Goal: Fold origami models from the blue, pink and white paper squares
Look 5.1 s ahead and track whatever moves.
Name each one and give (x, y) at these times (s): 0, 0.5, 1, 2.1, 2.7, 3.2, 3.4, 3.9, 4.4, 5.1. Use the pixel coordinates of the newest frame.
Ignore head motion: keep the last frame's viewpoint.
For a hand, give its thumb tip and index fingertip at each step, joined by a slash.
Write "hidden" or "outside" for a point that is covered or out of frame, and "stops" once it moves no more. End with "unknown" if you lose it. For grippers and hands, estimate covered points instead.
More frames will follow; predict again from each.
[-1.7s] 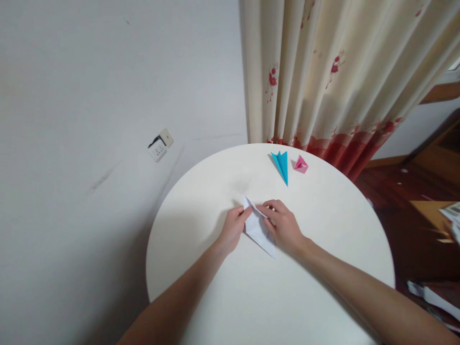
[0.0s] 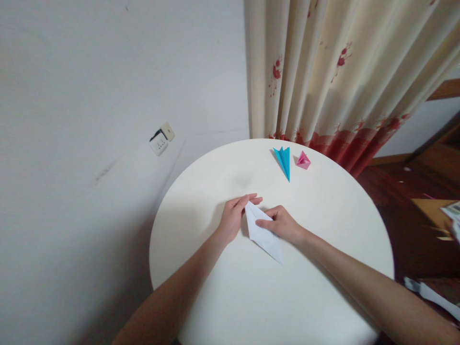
white origami paper: (262, 232) (262, 227) (262, 223) (260, 223) (260, 231) (265, 214) (265, 213) (261, 208) stops
left hand: (249, 195)/(256, 195) (259, 204)/(264, 203) (264, 211)/(268, 213) (263, 208)/(265, 216) (253, 197)/(259, 202) (262, 208)/(266, 209) (264, 209)/(266, 204) (259, 203)/(259, 197) (252, 200)/(250, 191) (251, 200)/(250, 190)
right hand: (256, 224)/(261, 230) (257, 222)/(260, 225) (259, 218)/(259, 222) (262, 209)/(264, 224) (260, 222)/(264, 233) (266, 205)/(267, 217) (266, 203)/(267, 214) (266, 203)/(263, 206) (274, 197)/(274, 186) (276, 199)/(273, 187)

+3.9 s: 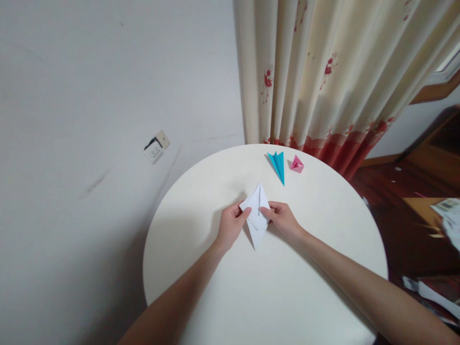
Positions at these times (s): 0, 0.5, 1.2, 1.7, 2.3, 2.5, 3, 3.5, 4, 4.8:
white origami paper: (256, 214) (255, 211) (256, 211) (257, 212) (261, 215) (260, 216) (254, 212) (253, 214) (254, 223) (259, 227)
left hand: (253, 209)/(254, 202) (247, 205)/(245, 197) (246, 206)/(245, 196) (248, 207)/(245, 196) (251, 208)/(250, 208) (250, 206)/(251, 210) (240, 200)/(243, 205) (239, 200)/(243, 207) (242, 201)/(246, 203) (264, 228)/(249, 193)
right hand: (261, 208)/(258, 211) (269, 202)/(268, 190) (270, 203)/(267, 192) (269, 203)/(268, 193) (272, 203)/(269, 191) (271, 201)/(269, 193) (274, 197)/(269, 197) (270, 201)/(265, 205) (266, 206)/(260, 208) (267, 205)/(261, 206)

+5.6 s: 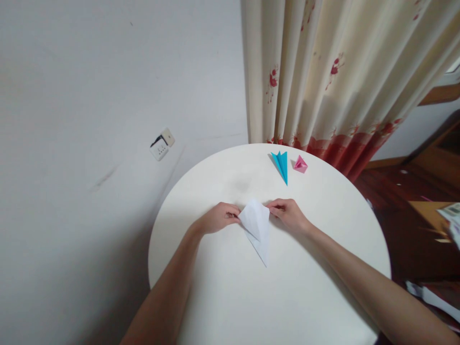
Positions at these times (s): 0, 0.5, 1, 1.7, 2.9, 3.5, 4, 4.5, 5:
white origami paper: (257, 226) (259, 233) (262, 235) (264, 236) (265, 250) (268, 239) (263, 211) (262, 210) (265, 201)
left hand: (242, 222)/(242, 225) (245, 222)/(246, 226) (253, 225)/(249, 219) (256, 219)/(259, 219) (249, 219)/(258, 223) (250, 226)/(252, 230) (252, 217)/(254, 214) (251, 217)/(257, 205) (253, 215)/(258, 203)
right hand: (269, 208)/(266, 210) (264, 214)/(261, 216) (264, 220)/(264, 220) (261, 215)/(264, 220) (268, 212)/(267, 219) (263, 219)/(258, 207) (272, 226)/(269, 200) (268, 222)/(268, 199) (268, 211)/(269, 204)

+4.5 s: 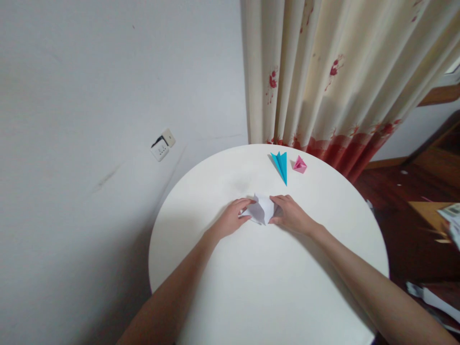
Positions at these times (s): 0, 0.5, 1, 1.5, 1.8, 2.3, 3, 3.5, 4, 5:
white origami paper: (261, 210) (264, 201) (262, 199) (259, 205) (262, 201) (263, 201) (267, 205) (266, 203) (263, 208) (256, 215)
left hand: (251, 217)/(256, 204) (253, 214)/(257, 203) (253, 211)/(256, 210) (254, 212)/(257, 215) (255, 212)/(257, 214) (254, 211)/(258, 214) (256, 215)/(260, 218) (256, 213)/(260, 213) (255, 210)/(258, 202) (250, 205)/(247, 215)
right hand: (267, 221)/(268, 199) (267, 211)/(269, 204) (266, 207)/(270, 193) (263, 210)/(253, 199) (268, 201)/(265, 197) (278, 195)/(273, 193) (279, 207)/(278, 200) (276, 195)/(274, 197) (272, 202)/(268, 205) (262, 229)/(259, 197)

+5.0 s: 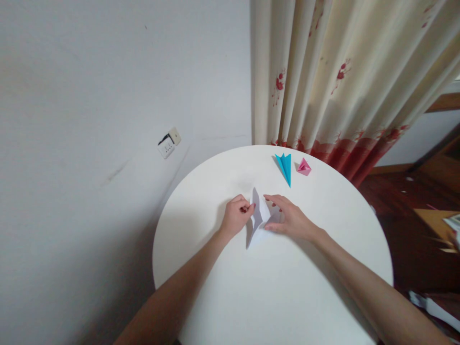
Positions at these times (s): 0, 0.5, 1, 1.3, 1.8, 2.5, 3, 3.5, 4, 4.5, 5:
white origami paper: (259, 215) (258, 217) (266, 220) (267, 220) (263, 225) (258, 224) (261, 214) (258, 216) (258, 219) stops
left hand: (254, 205)/(251, 214) (255, 209)/(249, 218) (256, 208)/(250, 217) (260, 210)/(258, 204) (260, 207)/(264, 208) (255, 205)/(259, 207) (249, 209)/(253, 208) (253, 207)/(247, 208) (256, 208)/(254, 205) (259, 206)/(255, 215) (258, 210)/(262, 211)
right hand: (265, 229)/(264, 197) (259, 219)/(262, 196) (266, 209)/(267, 211) (265, 209)/(266, 212) (263, 215)/(257, 214) (263, 213)/(265, 222) (269, 206)/(269, 215) stops

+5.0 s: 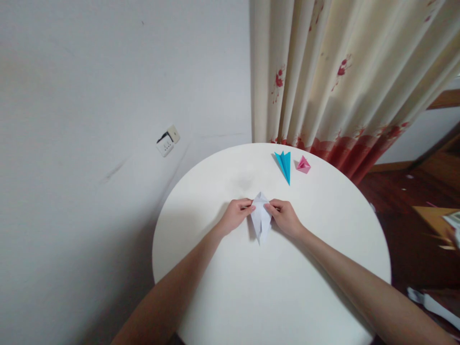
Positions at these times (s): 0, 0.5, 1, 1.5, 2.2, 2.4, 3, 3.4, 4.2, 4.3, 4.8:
white origami paper: (260, 217) (260, 214) (258, 219) (259, 224) (261, 232) (260, 231) (263, 216) (262, 211) (265, 216) (264, 216) (258, 221)
left hand: (257, 207)/(261, 208) (257, 208)/(258, 211) (255, 211)/(258, 197) (260, 220)/(264, 205) (260, 232)/(270, 216) (262, 228)/(271, 215) (259, 226)/(274, 225) (267, 229)/(273, 222) (270, 228)/(274, 230) (268, 226)/(273, 230) (258, 219)/(251, 207)
right hand: (265, 204)/(265, 214) (266, 205)/(263, 211) (267, 211)/(266, 206) (265, 213)/(259, 199) (266, 213)/(262, 199) (268, 210)/(266, 195) (271, 209)/(264, 209) (273, 211)/(271, 208) (273, 207)/(270, 207) (271, 210)/(270, 209) (269, 216)/(271, 214)

